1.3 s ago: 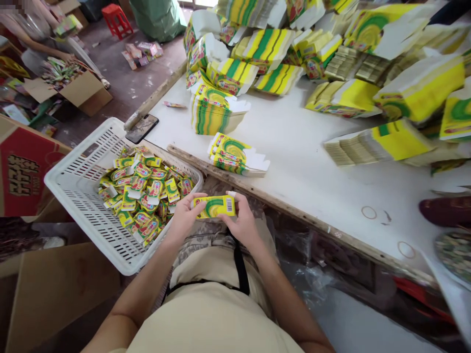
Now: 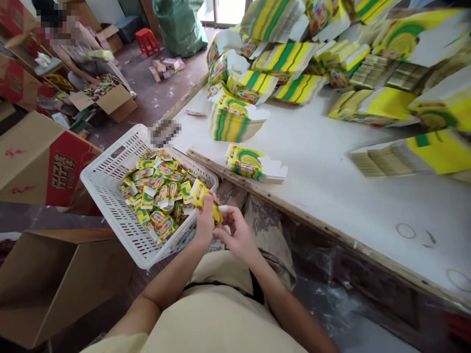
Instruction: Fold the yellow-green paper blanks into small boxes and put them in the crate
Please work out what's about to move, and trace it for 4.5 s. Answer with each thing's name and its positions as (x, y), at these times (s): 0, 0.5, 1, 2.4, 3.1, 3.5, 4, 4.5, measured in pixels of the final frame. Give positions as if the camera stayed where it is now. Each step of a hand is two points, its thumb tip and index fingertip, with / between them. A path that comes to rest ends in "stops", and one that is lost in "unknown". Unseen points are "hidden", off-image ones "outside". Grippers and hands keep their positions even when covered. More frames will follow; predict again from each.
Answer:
yellow-green paper box: (206, 201) (232, 201) (241, 215) (235, 209) (232, 210) (232, 209) (231, 207) (232, 212)
left hand: (206, 194)/(215, 196) (216, 199)/(221, 191) (240, 234)/(240, 202) (226, 205)/(221, 196) (225, 204)/(217, 196) (225, 204)/(217, 197) (224, 202)/(215, 195) (229, 211)/(220, 200)
right hand: (214, 228)/(220, 211) (243, 211)/(240, 211) (249, 218)/(264, 194) (243, 221)/(241, 212) (243, 221)/(240, 215) (242, 222)/(236, 214) (244, 219)/(239, 211) (244, 222)/(239, 218)

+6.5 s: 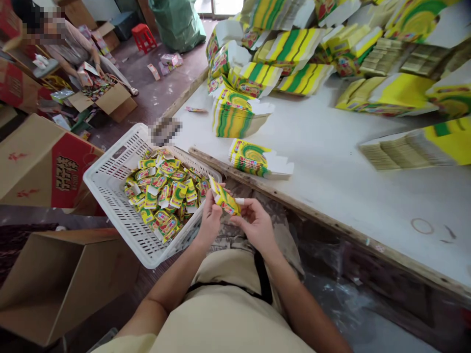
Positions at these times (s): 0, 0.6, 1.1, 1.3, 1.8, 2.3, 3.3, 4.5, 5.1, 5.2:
yellow-green paper box: (226, 199) (240, 210) (251, 217) (246, 217) (231, 210) (234, 207) (161, 185) hidden hidden hidden
yellow-green paper box: (258, 158) (258, 158) (258, 158) (258, 158) (258, 158) (258, 158) (257, 155) (221, 200) (228, 201) (233, 201)
left hand: (220, 198)/(224, 198) (240, 240)/(232, 196) (242, 236)/(247, 206) (238, 235)/(244, 212) (226, 209)/(218, 198) (227, 202)/(220, 194) (172, 188)/(165, 181) unknown
right hand: (229, 216)/(234, 204) (246, 218)/(241, 222) (244, 209)/(237, 198) (241, 217)/(237, 197) (244, 217)/(245, 195) (244, 219)/(237, 204) (265, 173)/(269, 158) (227, 218)/(229, 206) (243, 208)/(241, 210) (248, 207)/(244, 210)

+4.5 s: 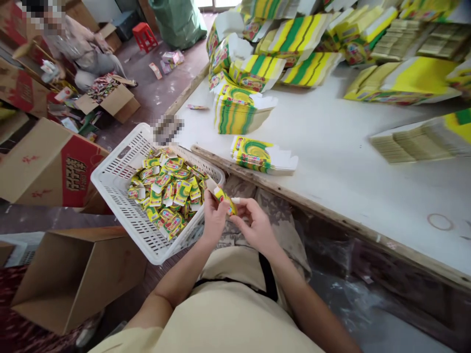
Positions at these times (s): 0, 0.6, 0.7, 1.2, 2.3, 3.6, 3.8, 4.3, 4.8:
yellow-green paper box: (223, 198) (231, 199) (236, 199) (248, 206) (244, 209) (237, 206) (238, 207) (237, 205) (160, 189)
right hand: (230, 216)/(231, 204) (245, 205)/(244, 208) (251, 204)/(247, 207) (258, 205)/(261, 188) (240, 219)/(242, 194) (248, 215)/(243, 209) (248, 216)/(244, 211) (246, 214)/(250, 199) (266, 163)/(268, 152)

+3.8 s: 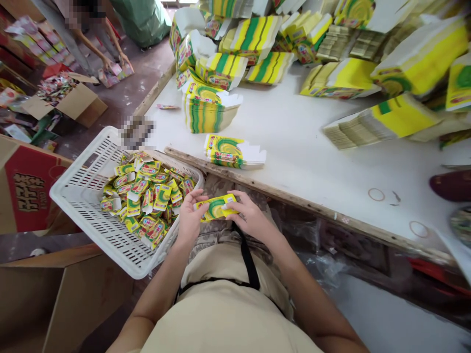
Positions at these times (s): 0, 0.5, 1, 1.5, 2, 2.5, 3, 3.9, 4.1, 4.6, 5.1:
yellow-green paper box: (216, 207) (215, 205) (134, 198) hidden hidden hidden hidden hidden hidden hidden hidden
yellow-green paper box: (233, 150) (233, 150) (231, 149) (212, 161) (192, 196) (200, 200) (208, 201) (227, 211) (216, 212) (212, 205) (215, 207)
left hand: (209, 204)/(201, 192) (210, 202)/(202, 190) (151, 195)/(144, 187) (201, 199)/(196, 183) (187, 190)/(198, 191) (179, 197)/(199, 189) (171, 197)/(184, 182) (225, 227)/(226, 208) (223, 222)/(220, 196) (204, 203)/(196, 194) (209, 204)/(205, 196)
right hand: (226, 214)/(222, 209) (224, 213)/(227, 198) (237, 161)/(239, 150) (223, 174)/(232, 162) (197, 221)/(205, 201) (208, 213)/(207, 203) (224, 206)/(221, 207) (222, 211)/(219, 192) (219, 217)/(211, 198) (224, 212)/(217, 202) (224, 208)/(221, 194)

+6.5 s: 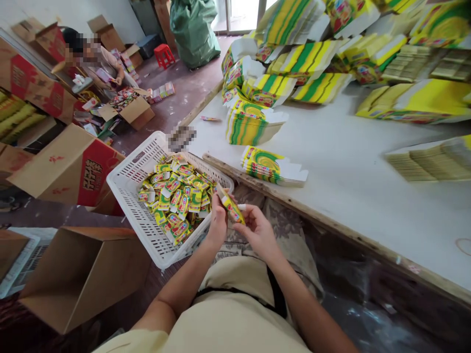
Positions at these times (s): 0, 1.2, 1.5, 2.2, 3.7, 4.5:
yellow-green paper box: (230, 205) (260, 227) (258, 223) (246, 213) (246, 217) (181, 198)
right hand: (232, 224)/(237, 211) (255, 221)/(241, 211) (254, 223)/(249, 204) (260, 224)/(268, 202) (255, 228)/(251, 223) (273, 170)/(277, 160)

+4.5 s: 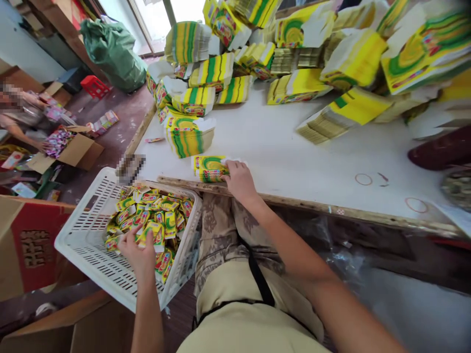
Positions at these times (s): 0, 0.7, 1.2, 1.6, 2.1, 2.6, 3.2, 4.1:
yellow-green paper box: (216, 165) (187, 226) (206, 216) (215, 231) (228, 232) (215, 233) (211, 223) (211, 221)
left hand: (153, 228)/(145, 223) (184, 222)/(194, 215) (201, 217)/(205, 218) (210, 256)/(202, 212) (229, 248)/(225, 220) (223, 240)/(208, 215) (206, 225)/(197, 216) (207, 221)/(197, 215)
right hand: (223, 175)/(222, 165) (205, 244)/(214, 238) (212, 232)/(217, 229) (225, 231)/(217, 234) (219, 227)/(213, 218) (222, 236)/(207, 221) (221, 228)/(214, 218) (224, 226)/(217, 223)

